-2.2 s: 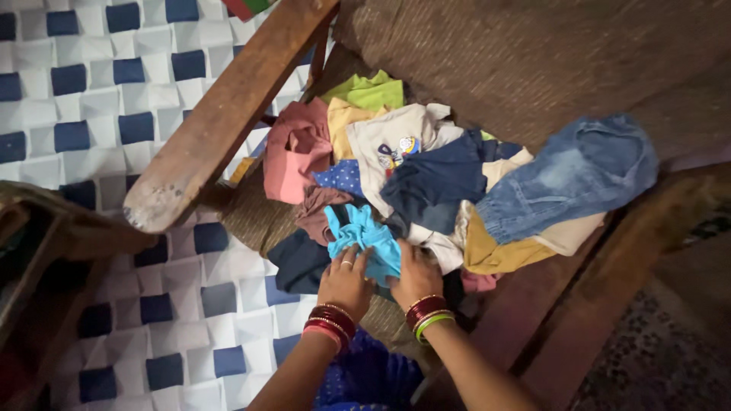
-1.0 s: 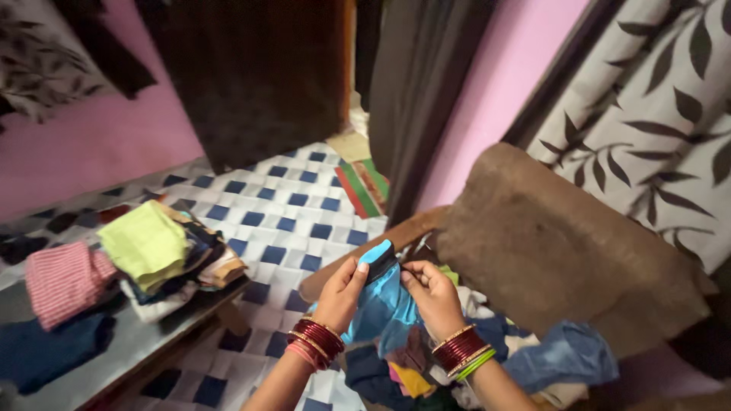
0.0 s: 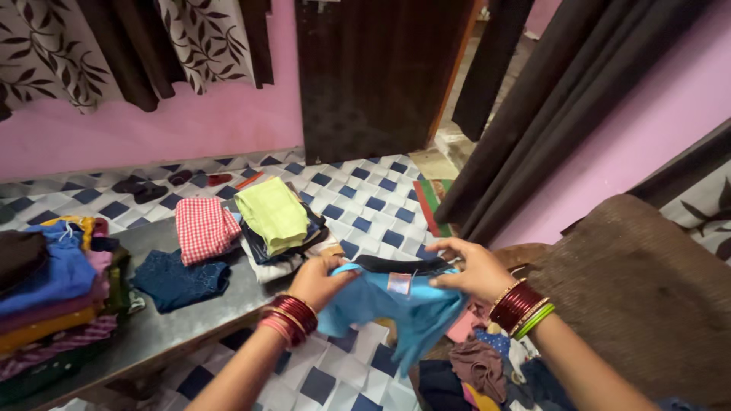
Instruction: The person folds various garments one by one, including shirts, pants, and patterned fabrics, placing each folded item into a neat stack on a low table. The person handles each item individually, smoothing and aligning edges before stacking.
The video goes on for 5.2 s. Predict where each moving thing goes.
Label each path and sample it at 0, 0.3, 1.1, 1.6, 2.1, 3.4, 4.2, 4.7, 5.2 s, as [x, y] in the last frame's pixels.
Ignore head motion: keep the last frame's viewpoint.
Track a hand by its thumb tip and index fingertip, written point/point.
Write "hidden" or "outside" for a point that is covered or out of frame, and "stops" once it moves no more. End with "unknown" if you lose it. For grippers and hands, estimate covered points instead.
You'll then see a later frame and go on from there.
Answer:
light blue shirt with dark collar: [394, 306] [333, 308] [306, 306] [353, 303] [336, 338] [341, 254] [350, 237] [318, 252] [282, 279]
left hand: [358, 272]/[351, 273] [338, 271]/[330, 268] [250, 312]/[284, 262] [315, 310]/[311, 254] [342, 293]/[289, 251] [292, 284]/[292, 264] [290, 259]/[294, 249] [286, 226]/[301, 217] [273, 239]/[280, 233]
right hand: [433, 282]/[430, 254] [430, 256]/[431, 253] [360, 246]/[357, 238] [386, 266]/[398, 252] [338, 353]/[341, 314] [350, 208]/[349, 204] [400, 219]/[398, 214] [359, 264]/[371, 235] [283, 246]/[272, 228]

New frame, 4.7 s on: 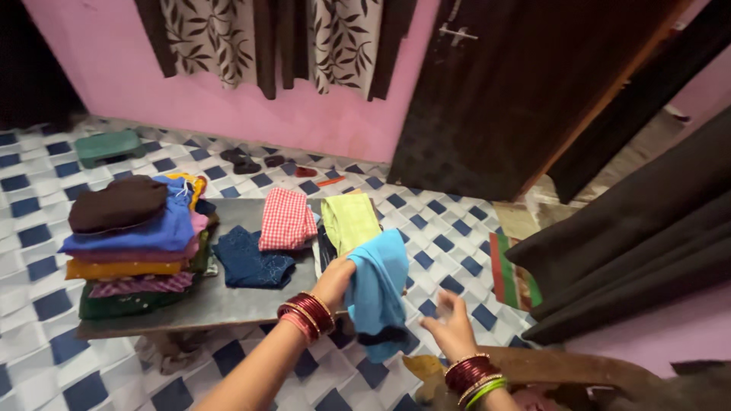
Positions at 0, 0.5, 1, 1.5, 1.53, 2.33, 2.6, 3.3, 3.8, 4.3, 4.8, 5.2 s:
light blue shirt with dark collar: [378, 285] [334, 291] [292, 196] [296, 206] [297, 206] [294, 208] [277, 220] stops
left hand: [362, 255]/[378, 250] [344, 263]/[352, 258] [269, 208]/[273, 200] [287, 205]/[285, 191] [289, 209]/[289, 195] [299, 228]/[303, 210] [325, 232]/[334, 214] outside/[530, 405] outside outside outside outside
right hand: [419, 318]/[441, 290] [353, 275]/[347, 252] [303, 190]/[301, 185] [298, 238]/[295, 218] [298, 240]/[296, 220] [300, 236]/[303, 221] [330, 245]/[335, 225] outside outside outside outside outside

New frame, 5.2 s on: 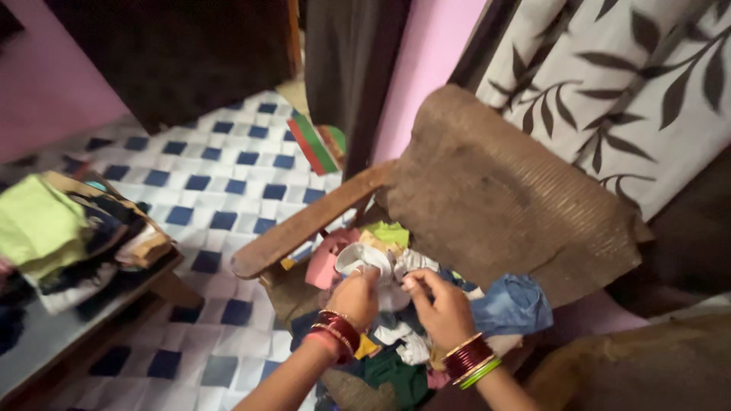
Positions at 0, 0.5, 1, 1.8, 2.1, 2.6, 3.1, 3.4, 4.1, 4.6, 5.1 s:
off-white shirt with cartoon print: [379, 268] [329, 365] [223, 390] outside outside outside outside outside outside outside outside
left hand: [370, 289]/[378, 282] [289, 353]/[332, 328] outside/[114, 385] outside outside outside/[10, 365] outside outside outside outside outside
right hand: [407, 283]/[408, 280] [351, 296]/[354, 276] [300, 296]/[288, 285] [145, 317]/[174, 298] [136, 343]/[142, 324] outside outside [4, 401]/[24, 377] [153, 382]/[160, 356] outside/[92, 341] outside

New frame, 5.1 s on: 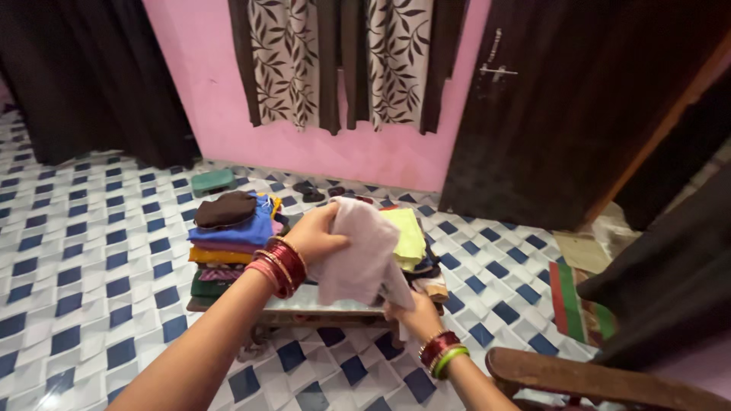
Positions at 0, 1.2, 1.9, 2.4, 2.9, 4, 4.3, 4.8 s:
off-white shirt with cartoon print: [360, 253] [377, 249] [357, 230] [360, 227] [359, 227] [326, 223] stops
left hand: [350, 242]/[355, 218] [362, 227]/[347, 223] [344, 210]/[333, 201] [357, 220]/[354, 208] [360, 222]/[357, 207] [516, 328]/[523, 305] outside/[607, 392] outside
right hand: [387, 305]/[387, 297] [382, 227]/[378, 227] [369, 219]/[372, 218] [361, 219]/[365, 210] [361, 224]/[365, 213] [530, 341]/[550, 323] outside outside

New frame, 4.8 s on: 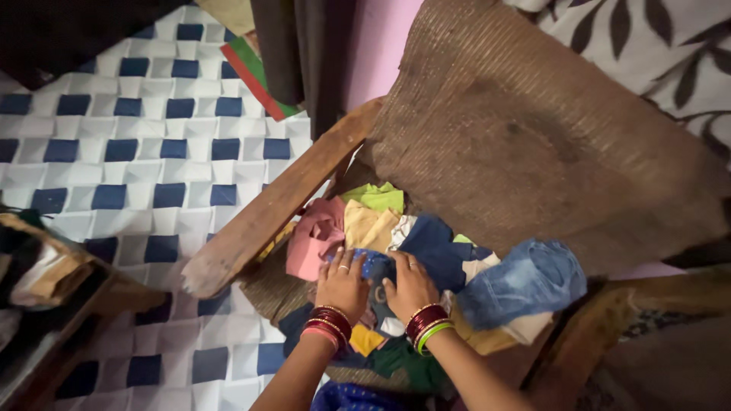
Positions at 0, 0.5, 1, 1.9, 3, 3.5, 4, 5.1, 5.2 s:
pale yellow shirt: [369, 226] [368, 226] [359, 244] [420, 348] outside outside outside outside outside
left hand: [368, 283]/[361, 254] [361, 248]/[355, 226] [360, 254]/[348, 228] [500, 275]/[464, 246] outside outside outside unknown
right hand: [385, 280]/[393, 250] [381, 220]/[393, 200] [376, 237]/[384, 237] [493, 284]/[494, 239] outside outside outside unknown

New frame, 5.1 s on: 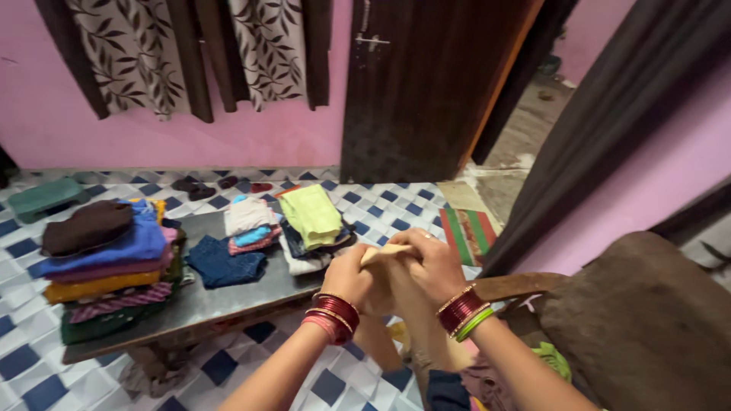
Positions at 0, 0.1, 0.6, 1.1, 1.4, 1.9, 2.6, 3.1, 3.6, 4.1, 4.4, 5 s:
pale yellow shirt: [402, 303] [401, 315] [395, 305] [413, 288] [394, 313] [384, 305] [389, 291] [350, 303] [358, 284] [381, 294] [411, 280] [420, 263]
left hand: [365, 265]/[374, 247] [372, 260]/[380, 245] [356, 274]/[387, 242] [381, 293]/[391, 232] [385, 287]/[359, 229] [374, 282]/[358, 227] [339, 282]/[345, 278] [336, 258]/[333, 257] [286, 289]/[287, 282] [326, 274]/[319, 269] [348, 276]/[355, 269] [426, 322]/[414, 292]
right hand: [396, 258]/[398, 241] [413, 269]/[420, 248] [456, 251]/[461, 246] [437, 234]/[454, 239] [401, 267]/[407, 264] [399, 281]/[397, 242] [426, 254]/[417, 241] [402, 296]/[398, 280] [407, 255]/[395, 251] [421, 261]/[428, 260] [437, 242]/[436, 235] [470, 227]/[462, 224]

